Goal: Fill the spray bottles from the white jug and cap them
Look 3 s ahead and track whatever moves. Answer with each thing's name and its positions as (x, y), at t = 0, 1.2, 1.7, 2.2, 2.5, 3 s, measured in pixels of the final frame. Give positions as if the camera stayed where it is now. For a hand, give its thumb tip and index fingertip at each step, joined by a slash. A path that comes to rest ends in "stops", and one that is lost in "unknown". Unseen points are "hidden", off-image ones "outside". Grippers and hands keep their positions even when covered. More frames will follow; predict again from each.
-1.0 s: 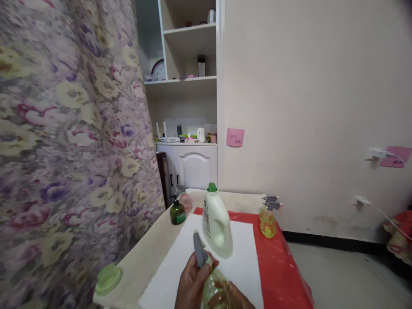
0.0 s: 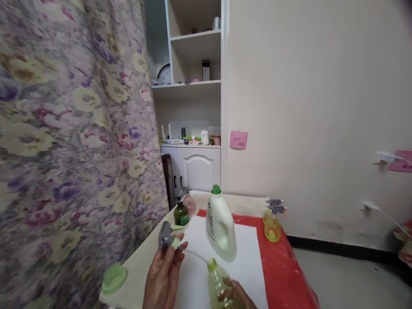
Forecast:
translucent yellow-green spray bottle body: hidden hidden hidden (222, 275) (202, 264) (200, 262)
grey and green trigger spray head with tube: (168, 236) (184, 232) (190, 240) stops
left hand: (174, 245)/(173, 237) (183, 240)/(182, 238) (182, 247)/(189, 239) (192, 246)/(196, 240) (199, 266)/(205, 245) (200, 262)/(205, 244)

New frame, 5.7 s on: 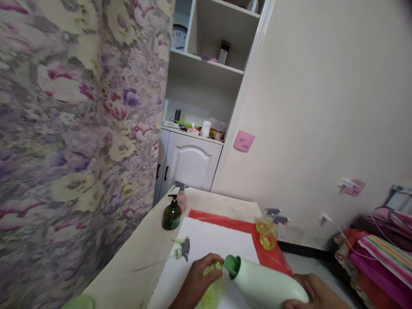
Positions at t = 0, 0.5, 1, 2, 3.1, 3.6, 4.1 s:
white jug with green spout: hidden (263, 285) (262, 284) (264, 279) stops

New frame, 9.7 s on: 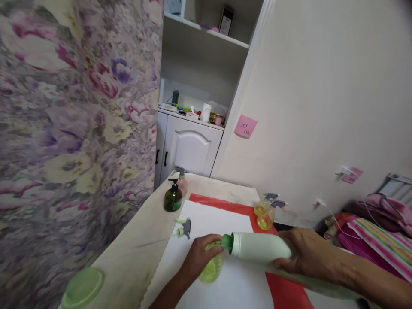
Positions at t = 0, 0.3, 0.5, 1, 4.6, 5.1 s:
grey and green trigger spray head with tube: (185, 227) (185, 227) (185, 227) (185, 227) (196, 218) (234, 215)
white jug with green spout: (262, 251) (262, 251) (262, 250) (265, 260) (232, 206) (232, 206)
left hand: (222, 248)/(226, 243) (222, 249)/(226, 243) (222, 248)/(226, 243) (222, 247)/(226, 244) (190, 228)/(192, 220) (236, 231)/(229, 217)
right hand: (279, 261)/(283, 256) (280, 262)/(284, 257) (279, 261)/(284, 257) (278, 268)/(284, 268) unknown

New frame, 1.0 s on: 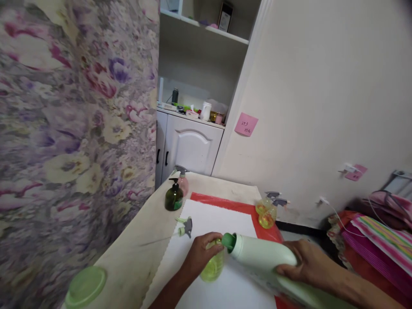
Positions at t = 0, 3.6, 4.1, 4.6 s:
translucent yellow-green spray bottle body: (212, 261) hidden hidden (235, 283)
grey and green trigger spray head with tube: (186, 227) (196, 217) (233, 214) (256, 228)
white jug with green spout: (265, 260) (232, 205) stops
left hand: (222, 246)/(226, 243) (190, 227)/(192, 219) (235, 231)/(228, 216) (261, 243)/(250, 228)

